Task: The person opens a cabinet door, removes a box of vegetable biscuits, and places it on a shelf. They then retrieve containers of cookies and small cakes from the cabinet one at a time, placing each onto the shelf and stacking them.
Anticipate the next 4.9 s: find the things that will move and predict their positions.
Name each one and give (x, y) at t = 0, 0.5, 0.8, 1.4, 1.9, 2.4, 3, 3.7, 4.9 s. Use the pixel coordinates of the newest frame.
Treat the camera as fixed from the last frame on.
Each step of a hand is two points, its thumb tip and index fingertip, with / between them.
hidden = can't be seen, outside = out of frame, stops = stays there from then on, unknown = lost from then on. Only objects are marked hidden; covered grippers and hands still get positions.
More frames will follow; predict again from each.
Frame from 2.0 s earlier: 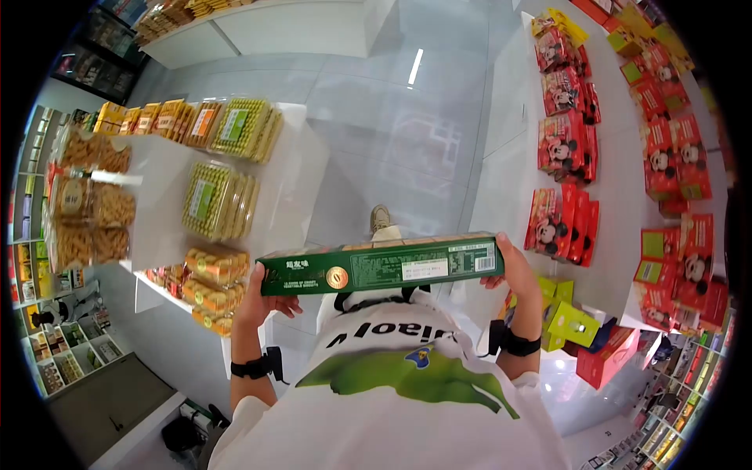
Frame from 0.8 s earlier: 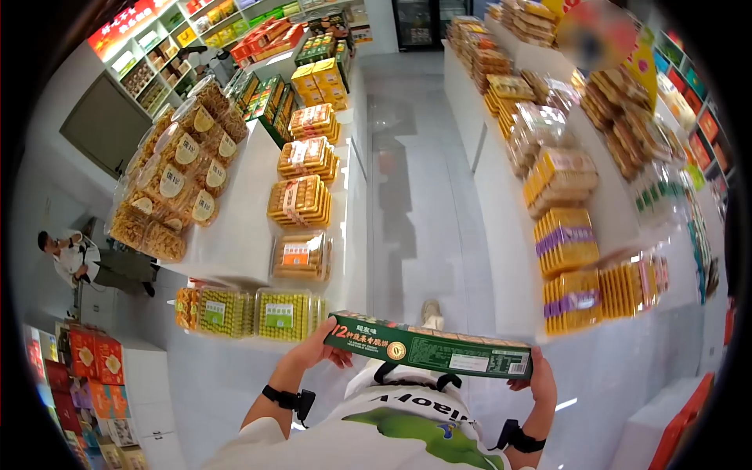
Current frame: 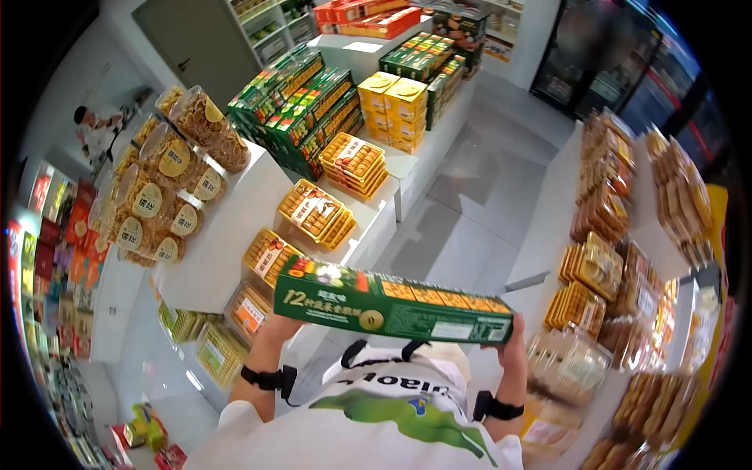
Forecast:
long green vegetable biscuit box: (394, 305) (381, 149) (364, 104) (307, 84) stops
left hand: (317, 309)/(315, 275) (297, 189)/(305, 186) (308, 146)/(297, 145) (284, 125)/(270, 123) (280, 119)/(263, 121) (278, 119)/(267, 120) (303, 130)/(284, 132) (311, 136)/(291, 150) (343, 176)/(343, 178)
right hand: (519, 311)/(493, 304) (473, 122)/(457, 115) (431, 81)/(424, 71) (342, 58)/(334, 49) (337, 61)/(332, 55) (336, 65)/(332, 63) (349, 77)/(341, 73) (354, 82)/(347, 80) (373, 77)/(379, 79)

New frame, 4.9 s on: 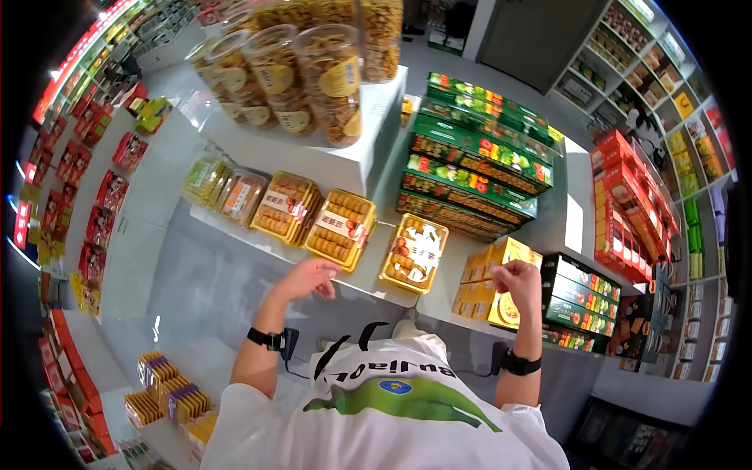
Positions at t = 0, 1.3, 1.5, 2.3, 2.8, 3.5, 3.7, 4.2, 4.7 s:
left hand: (332, 272)/(338, 268) (153, 313)/(153, 308) (141, 293)/(141, 289) unknown
right hand: (496, 263)/(497, 271) (146, 234)/(148, 230) (148, 216)/(149, 215) unknown

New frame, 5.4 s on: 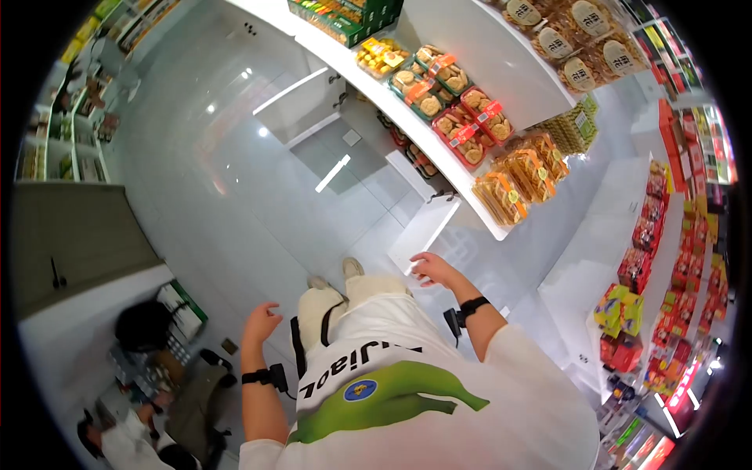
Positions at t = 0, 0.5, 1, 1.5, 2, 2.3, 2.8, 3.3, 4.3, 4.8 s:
green cookie container with orange band: hidden hidden (392, 130) (413, 150) (414, 150) (416, 156) (398, 156) (382, 155) (357, 160) (371, 148)
left hand: (280, 314)/(276, 303) (313, 165)/(320, 158) (371, 163)/(378, 159) (368, 160)/(372, 157) (375, 167)/(380, 165) (372, 163)/(376, 161) (385, 154)/(380, 141) (372, 147)/(376, 130) (362, 131)/(371, 133) (347, 141)/(354, 129)
right hand: (413, 269)/(412, 261) (393, 235)/(397, 232) (399, 189)/(402, 187) (419, 167)/(434, 163) (416, 167)/(430, 154) (417, 169)/(429, 158) (398, 177)/(416, 159) (383, 175)/(392, 148) (374, 160)/(375, 151) (370, 159)/(385, 151)

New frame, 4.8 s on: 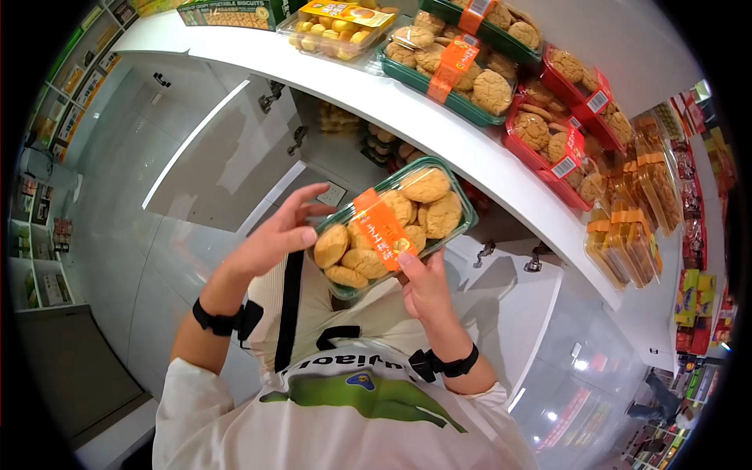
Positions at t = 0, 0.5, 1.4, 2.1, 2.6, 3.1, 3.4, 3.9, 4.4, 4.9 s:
green cookie container with orange band: (388, 226) (380, 217) (473, 31) (469, 38) (465, 42) (464, 40) (462, 42) (463, 42) (468, 36) (468, 36)
left hand: (319, 230)/(329, 185) (323, 222)/(329, 181) (441, 12)/outside (432, 50)/(408, 9) (421, 55)/(398, 8) (416, 58)/(391, 4) (419, 58)/(401, 19) (415, 52)/(403, 19) (375, 77)/(354, 42) (351, 195)/(347, 183)
right hand: (393, 253)/(414, 218) (457, 228)/(461, 197) (534, 52)/(566, 63) (528, 55)/(556, 74) (515, 78)/(556, 84) (497, 104)/(549, 83) (502, 103)/(547, 87) (502, 104)/(523, 92) (502, 148)/(535, 125) (364, 171)/(361, 170)

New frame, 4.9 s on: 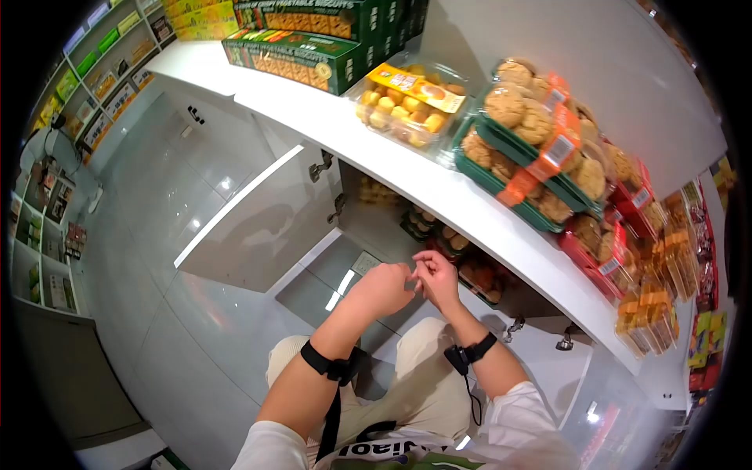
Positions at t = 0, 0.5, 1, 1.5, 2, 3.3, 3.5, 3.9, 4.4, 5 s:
clear mini cake container with yellow label: (377, 190) (377, 190) (371, 181) (371, 185) (391, 216) (395, 323) (406, 315) (389, 278) (345, 27) (389, 47)
left hand: (411, 288)/(406, 274) (353, 249)/(340, 245) (346, 247)/(334, 236) (357, 256)/(342, 242) (384, 237)/(364, 242) (323, 284)/(335, 259) (335, 322)/(326, 258) (292, 257)/(291, 221) (261, 33)/(264, 33) (352, 52)/(303, 55)
right hand: (419, 259)/(416, 257) (383, 191)/(378, 196) (393, 184)/(386, 190) (384, 189)/(383, 189) (399, 234)/(392, 234) (441, 328)/(436, 295) (448, 325)/(448, 288) (447, 295)/(438, 257) (432, 207)/(448, 164) (423, 178)/(450, 139)

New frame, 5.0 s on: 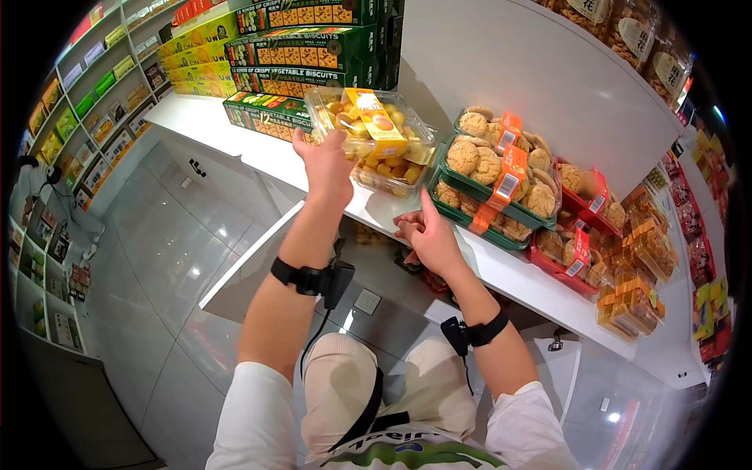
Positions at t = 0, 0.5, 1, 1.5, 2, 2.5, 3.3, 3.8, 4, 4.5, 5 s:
clear mini cake container with yellow label: (370, 123) (389, 141) stops
left hand: (343, 129)/(303, 128) (404, 163)/(343, 149) (363, 170)/(339, 120) (367, 171)/(344, 127) (360, 172)/(338, 132) (358, 166)/(345, 145) (361, 162)/(352, 145) (360, 156)/(356, 147) (362, 157)/(354, 145) (394, 245)/(390, 239) (359, 282)/(354, 272)
right hand: (405, 222)/(425, 187) (404, 222)/(428, 184) (403, 218)/(429, 184) (405, 217)/(433, 179) (402, 218)/(430, 180) (399, 213)/(426, 178) (400, 213)/(422, 172) (400, 215)/(420, 172) (404, 214)/(424, 174) (451, 295)/(444, 290) (384, 262)/(381, 263)

